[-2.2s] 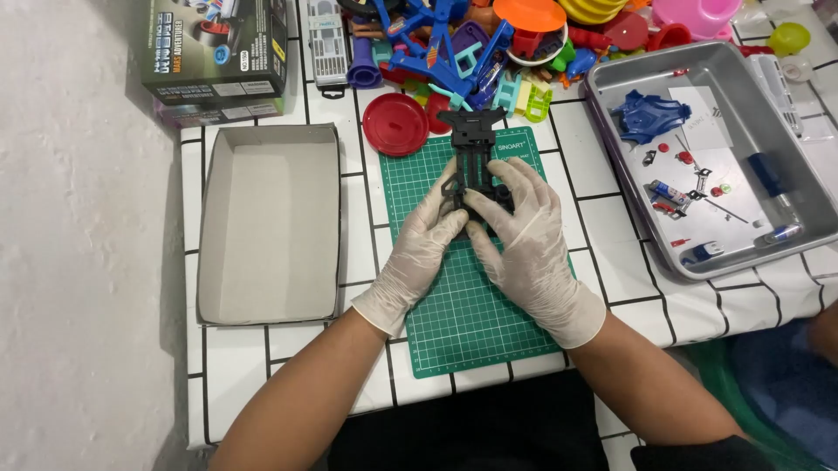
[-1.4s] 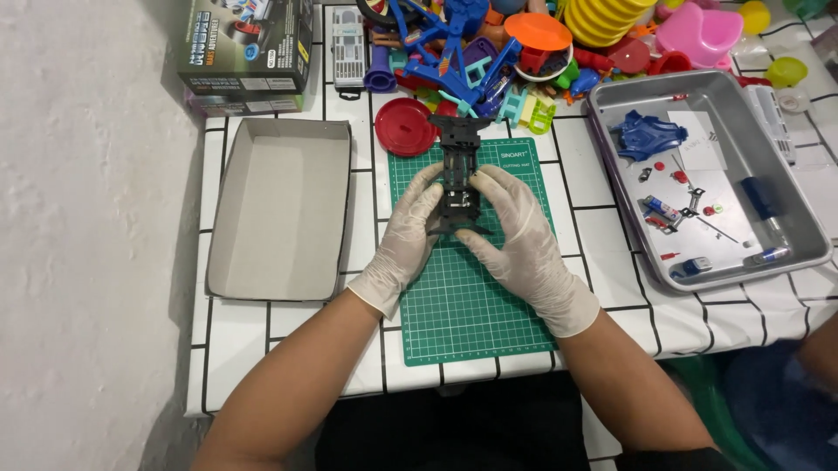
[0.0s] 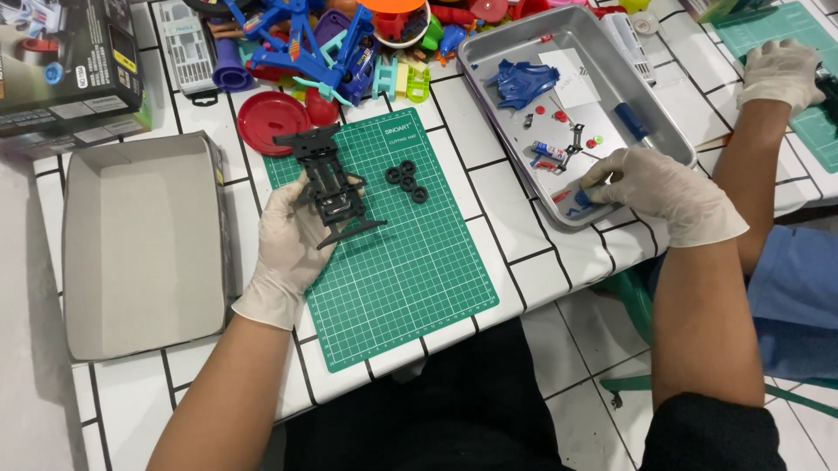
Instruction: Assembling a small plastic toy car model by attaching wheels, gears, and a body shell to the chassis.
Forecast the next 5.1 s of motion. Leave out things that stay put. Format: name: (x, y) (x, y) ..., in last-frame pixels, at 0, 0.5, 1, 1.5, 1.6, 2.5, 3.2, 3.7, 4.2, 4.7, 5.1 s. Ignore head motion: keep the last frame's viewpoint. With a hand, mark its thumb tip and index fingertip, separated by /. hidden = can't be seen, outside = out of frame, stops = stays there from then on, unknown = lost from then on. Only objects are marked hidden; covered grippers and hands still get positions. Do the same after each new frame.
black toy car chassis: (330, 184) (331, 184) (334, 186) (353, 206) (347, 207) (332, 222) stops
small silver and blue motor: (585, 198) (585, 169) (623, 118) (674, 118) (657, 132) (524, 190) (434, 224) (429, 232) (427, 236) stops
left hand: (301, 177)/(333, 169) (303, 178)/(332, 169) (309, 176)/(344, 170) (344, 196)/(329, 218) (340, 200)/(353, 205) (310, 217)/(301, 196) (404, 243)/(405, 199) (428, 238)/(432, 217) (423, 242)/(430, 225) (427, 244)/(429, 230) (430, 249)/(434, 229)
right hand: (595, 196)/(579, 192) (589, 175)/(582, 171) (633, 122)/(615, 114) (668, 125)/(671, 124) (654, 136)/(654, 127) (529, 201)/(524, 182) (432, 241)/(424, 220) (419, 249)/(415, 220) (427, 246)/(416, 224) (432, 248)/(416, 224) (427, 232)/(419, 224)

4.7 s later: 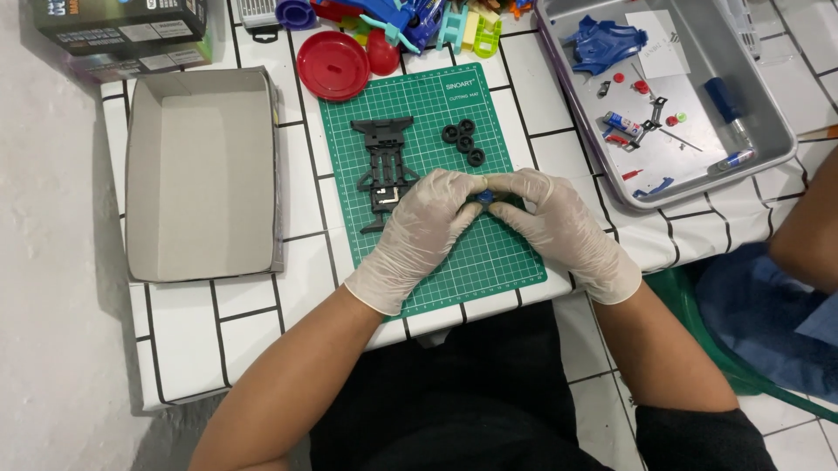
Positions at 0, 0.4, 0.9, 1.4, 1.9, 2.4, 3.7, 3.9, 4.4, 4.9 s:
small silver and blue motor: (484, 198) (486, 200) (485, 198) (484, 195) (483, 193) (448, 219) (387, 193) stops
left hand: (482, 204)/(487, 189) (484, 210)/(492, 190) (485, 212)/(487, 199) (482, 215)/(483, 205) (497, 207)/(491, 183) (457, 236)/(452, 199) (364, 190)/(367, 176) (365, 188)/(369, 173) (372, 181)/(372, 170) (376, 187)/(380, 178)
right hand: (488, 209)/(475, 181) (486, 190)/(477, 182) (477, 202)/(479, 197) (473, 205)/(477, 203) (520, 175)/(499, 176) (476, 220)/(465, 215) (394, 203)/(379, 185) (394, 201)/(382, 186) (400, 200)/(393, 188) (402, 201)/(402, 191)

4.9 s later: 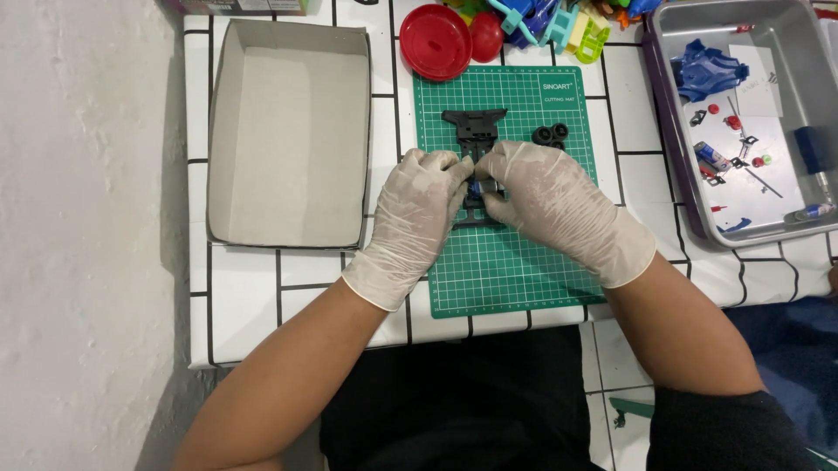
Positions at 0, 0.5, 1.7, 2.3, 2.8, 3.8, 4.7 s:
black toy car chassis: (475, 167) (476, 167) (494, 178) (534, 148) (520, 117) stops
small silver and blue motor: (481, 188) (482, 189) (490, 202) (530, 190) (526, 151) (530, 154) (522, 156)
blue and white AA battery: (712, 157) (712, 157) (712, 157) (712, 157) (712, 157) (712, 157) (692, 120)
left hand: (465, 178)/(469, 169) (465, 179)/(470, 168) (470, 182)/(483, 162) (547, 183)/(524, 135) (541, 141)/(525, 112) (538, 152)/(531, 112) (528, 148)/(510, 81)
right hand: (491, 197)/(493, 186) (491, 198)/(497, 187) (514, 199)/(521, 177) (550, 158)/(547, 165) (574, 144)/(560, 108) (560, 157)/(538, 135) (688, 136)/(702, 99)

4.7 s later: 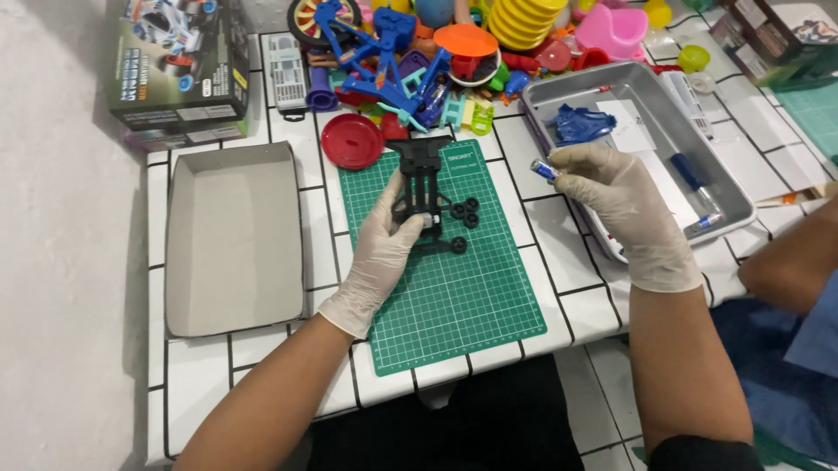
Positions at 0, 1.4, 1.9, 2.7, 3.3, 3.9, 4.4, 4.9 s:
blue and white AA battery: (546, 171) (407, 189) (410, 183) (413, 183) (409, 186) (412, 193) stops
blue and white AA battery: (703, 222) (703, 222) (703, 222) (703, 222) (703, 222) (703, 222) (695, 212) (687, 204)
left hand: (425, 214)/(402, 165) (424, 215)/(399, 169) (428, 214)/(400, 167) (421, 200)/(410, 168) (418, 194)/(412, 178) (421, 200)/(415, 185) (424, 204)/(423, 176) (423, 203)/(425, 181)
right hand: (547, 184)/(551, 155) (414, 211)/(403, 183) (417, 199)/(433, 153) (415, 205)/(434, 167) (436, 202)/(440, 170) (609, 232)/(607, 218) (705, 220)/(712, 220) (707, 213)/(691, 205)

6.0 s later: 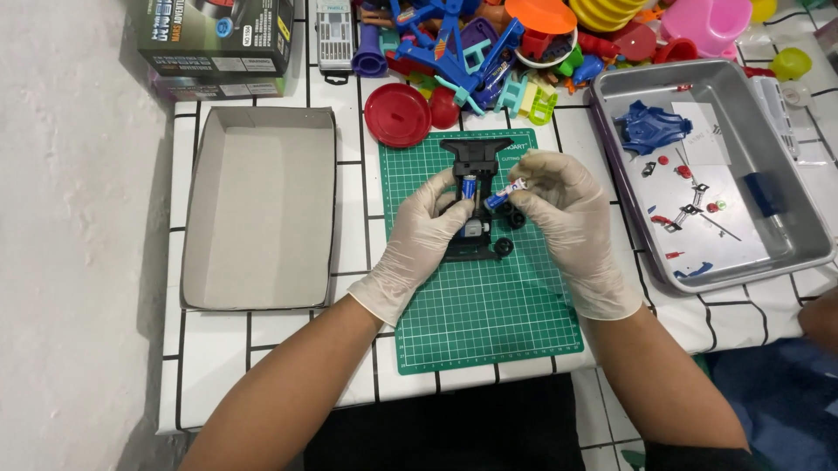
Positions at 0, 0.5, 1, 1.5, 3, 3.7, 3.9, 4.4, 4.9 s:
black toy car chassis: (474, 198) (473, 204) (471, 211) (479, 213) (494, 236) (484, 222) (481, 219) (472, 207) (486, 221)
small silver and blue motor: (471, 228) (473, 230) (472, 234) (476, 237) (480, 253) (474, 235) (474, 231) (465, 231) (457, 232)
blue and white AA battery: (469, 191) (468, 193) (468, 200) (474, 203) (484, 218) (472, 204) (470, 199) (467, 192) (640, 196)
blue and white AA battery: (505, 194) (483, 200) (480, 203) (488, 201) (495, 220) (484, 201) (491, 200) (577, 220) (654, 237)
left hand: (477, 202)/(478, 165) (480, 201)/(479, 164) (482, 206)/(481, 168) (495, 214)/(490, 180) (508, 232)/(505, 203) (493, 209)/(488, 176) (490, 206)/(485, 171) (457, 185)/(463, 168) (452, 190)/(454, 177)
right hand: (505, 193)/(521, 159) (482, 200)/(489, 178) (482, 201)/(486, 182) (476, 205)/(488, 179) (485, 190)/(495, 182) (481, 210)/(485, 181) (483, 203)/(500, 194) (459, 208)/(473, 198) (619, 210)/(632, 187)

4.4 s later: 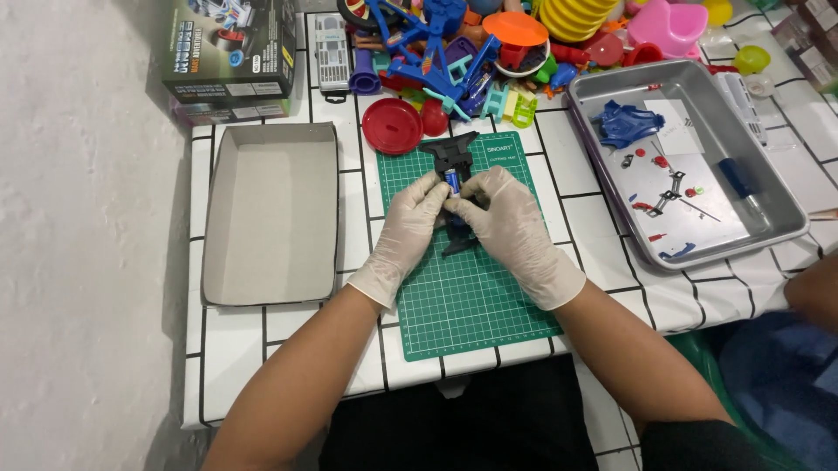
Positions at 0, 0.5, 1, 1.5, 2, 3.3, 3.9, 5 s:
black toy car chassis: (456, 192) (465, 197) (476, 210) (475, 206) (475, 206) (475, 206) (475, 206) (469, 228)
small silver and blue motor: (456, 223) (448, 225) (440, 232) hidden hidden hidden hidden (452, 243)
blue and white AA battery: (453, 184) (608, 175) (687, 239) stops
blue and white AA battery: (559, 206) (633, 219) (702, 231) stops
thin metal axle: (700, 209) (700, 209) (700, 209) hidden hidden (474, 202) (473, 207) hidden
small black wheel: (495, 233) (495, 233) (495, 233) (495, 233) (479, 206) (459, 201) (460, 207) (499, 203)
left hand: (446, 184)/(452, 169) (441, 186)/(442, 175) (437, 199)/(428, 189) (486, 222)/(481, 196) (494, 213)/(505, 187) (468, 205)/(462, 177) (471, 214)/(465, 190) (451, 189)/(469, 174)
right hand: (449, 204)/(461, 194) (592, 193)/(604, 173) (733, 206)/(706, 199) (700, 208)/(700, 216) (613, 188)/(603, 178) (490, 204)/(480, 201) (487, 208)/(480, 214) (486, 214)/(493, 185)

